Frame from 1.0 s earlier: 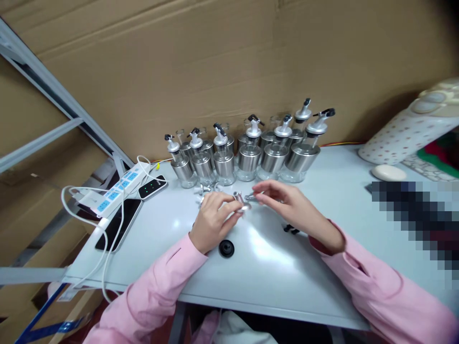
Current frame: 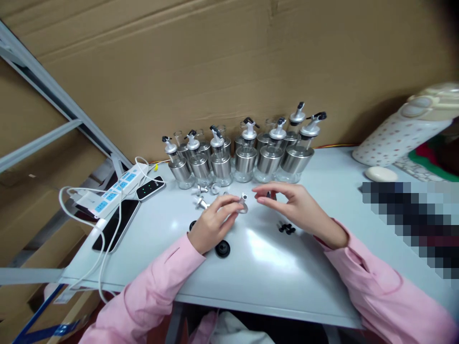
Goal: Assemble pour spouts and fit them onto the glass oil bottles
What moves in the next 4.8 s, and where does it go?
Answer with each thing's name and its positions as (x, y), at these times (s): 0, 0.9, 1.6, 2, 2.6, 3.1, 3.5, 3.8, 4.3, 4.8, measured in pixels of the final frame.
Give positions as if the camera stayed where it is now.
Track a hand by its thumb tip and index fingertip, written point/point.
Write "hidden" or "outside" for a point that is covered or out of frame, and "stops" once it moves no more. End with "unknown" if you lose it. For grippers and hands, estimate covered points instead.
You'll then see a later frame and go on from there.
silver pour spout body: (242, 204) (246, 209) (247, 210) (247, 210) (249, 212) (249, 213) (252, 213) (252, 214) (250, 210) (261, 198)
small black spout tip: hidden hidden hidden hidden (261, 206) (261, 208) (263, 209) (262, 210) (262, 207) (272, 191)
left hand: (235, 214)/(244, 208) (245, 224)/(250, 212) (246, 224)/(252, 216) (245, 223)/(251, 215) (246, 225)/(250, 214) (247, 227)/(251, 215) (245, 224)/(255, 215) (248, 226)/(256, 215) (244, 222)/(248, 201) (226, 214)/(232, 216)
right hand: (258, 198)/(253, 194) (265, 212)/(259, 211) (268, 230)/(267, 225) (275, 231)/(272, 234) (265, 205)/(262, 201) (263, 208)/(260, 200) (264, 208)/(250, 196) (264, 208)/(260, 193) (265, 204)/(260, 195) (274, 188)/(268, 182)

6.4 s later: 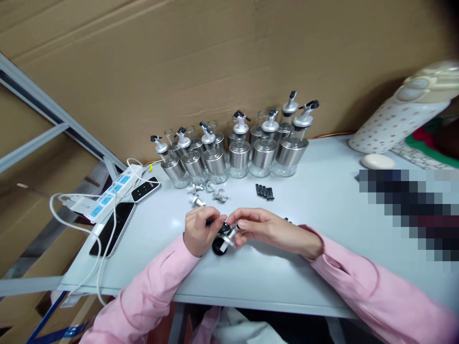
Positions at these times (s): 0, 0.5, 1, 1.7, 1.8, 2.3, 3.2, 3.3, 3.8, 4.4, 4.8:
silver pour spout body: (229, 238) (230, 235) (237, 219) (245, 200) (244, 201) (245, 204) (244, 212) (243, 212) stops
small black spout tip: (237, 227) (238, 224) (248, 208) (259, 196) (259, 196) (257, 198) hidden hidden hidden hidden hidden
black ribbed rubber stopper: (223, 228) (225, 226) (228, 210) (233, 209) (234, 210) (238, 212) (242, 225) stops
left hand: (223, 216)/(218, 217) (222, 212)/(228, 206) (222, 211)/(231, 203) (231, 219)/(225, 212) (233, 221)/(225, 215) (234, 221)/(231, 213) (243, 238)/(246, 213) (242, 237)/(246, 212) (244, 237)/(245, 212) (242, 235)/(244, 217) (241, 235)/(242, 217)
right hand: (238, 223)/(231, 226) (239, 222)/(233, 224) (249, 206)/(245, 208) (260, 193)/(257, 189) (259, 193)/(255, 189) (258, 195)/(248, 184) (252, 202)/(246, 194) (252, 202)/(246, 193) (252, 203)/(249, 197) (250, 205)/(247, 199) (250, 206)/(247, 201)

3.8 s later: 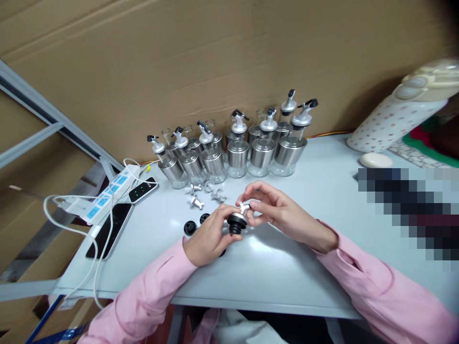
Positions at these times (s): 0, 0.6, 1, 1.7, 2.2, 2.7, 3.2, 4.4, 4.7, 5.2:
silver pour spout body: (240, 212) (240, 215) (240, 215) (235, 210) (236, 208) (236, 210) (234, 220) (235, 210) stops
black ribbed rubber stopper: (236, 224) (237, 226) (237, 226) (234, 217) (236, 214) (236, 217) (235, 229) (235, 222) (230, 220) (222, 221)
left hand: (243, 238)/(243, 213) (240, 237)/(242, 218) (239, 236)/(241, 218) (233, 219)/(234, 208) (232, 221)/(234, 207) (233, 226)/(233, 212) (230, 238)/(229, 228) (238, 227)/(239, 211) (233, 226)/(237, 212) (223, 223)/(234, 217)
right hand: (251, 203)/(248, 197) (249, 205)/(246, 200) (248, 206)/(245, 201) (238, 219)/(235, 210) (240, 222)/(234, 210) (244, 225)/(232, 212) (245, 236)/(242, 229) (240, 223)/(242, 219) (278, 178)/(272, 180) (279, 192)/(277, 196)

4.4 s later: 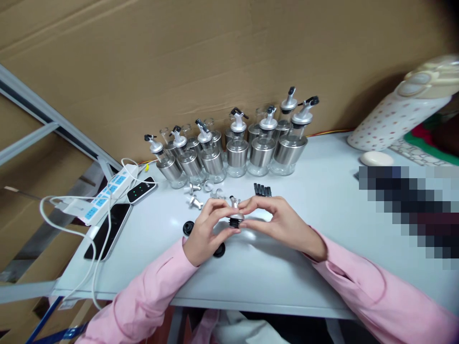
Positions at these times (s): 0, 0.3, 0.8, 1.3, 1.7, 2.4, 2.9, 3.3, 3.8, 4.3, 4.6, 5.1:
silver pour spout body: (235, 210) (230, 213) (232, 212) (228, 216) (230, 222) (232, 224) (232, 225) stops
small black spout tip: (232, 199) (235, 200) (238, 203) (235, 208) (238, 214) (241, 214) hidden hidden hidden hidden hidden (235, 217)
black ribbed rubber stopper: (235, 223) (229, 221) (221, 222) (218, 222) (219, 227) (223, 229) (222, 229) stops
black spout lever: (268, 191) (268, 191) (274, 190) (244, 224) (244, 222) (243, 222) (243, 223) (242, 228) (241, 223) (241, 224) (240, 225) (237, 226)
left hand: (237, 228)/(238, 212) (232, 227)/(236, 213) (222, 224)/(233, 218) (233, 226)/(228, 216) (233, 225)/(231, 221) (241, 234)/(237, 220) (244, 240)/(236, 223) (244, 241)/(235, 226) (240, 236)/(233, 227) (236, 234)/(232, 230) (236, 236)/(232, 230) (237, 233)/(234, 226)
right hand: (239, 224)/(241, 220) (278, 178)/(271, 179) (279, 192)/(277, 196) (251, 222)/(252, 225) (246, 225)/(246, 217) (246, 221)/(239, 212) (243, 224)/(243, 215) (244, 230)/(244, 220) (241, 231)/(244, 221) (242, 233)/(240, 220) (243, 231)/(233, 220) (241, 224)/(231, 212)

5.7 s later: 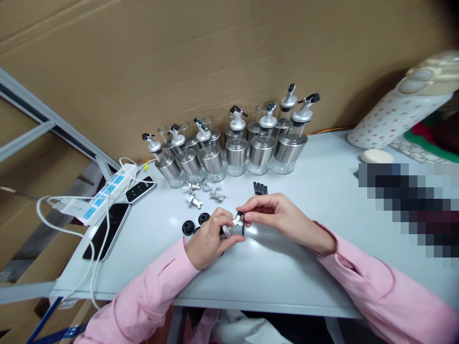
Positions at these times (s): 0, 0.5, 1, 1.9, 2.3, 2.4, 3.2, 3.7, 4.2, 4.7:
silver pour spout body: (232, 226) (230, 228) (232, 231) (230, 226) (231, 228) (230, 228) (236, 246) (238, 248) (232, 237) (233, 240)
black ribbed rubber stopper: (222, 231) hidden hidden (219, 230) (221, 232) (221, 232) hidden hidden (221, 240) (222, 242)
black spout lever: (243, 225) (242, 225) (241, 224) (243, 222) (243, 226) (243, 226) (249, 246) (250, 248) (246, 236) (245, 242)
left hand: (243, 239)/(235, 227) (245, 245)/(236, 223) (242, 237)/(234, 229) (242, 239)/(231, 222) (243, 243)/(235, 225) (244, 242)/(236, 226) (249, 277)/(240, 244) (251, 278)/(242, 246) (245, 265)/(235, 234) (246, 272)/(235, 234)
right hand: (244, 218)/(239, 215) (242, 231)/(241, 220) (242, 231)/(243, 222) (245, 220)/(243, 211) (243, 223)/(239, 216) (243, 227)/(238, 216) (252, 261)/(248, 242) (250, 265)/(251, 245) (248, 245)/(249, 226) (249, 258)/(254, 233)

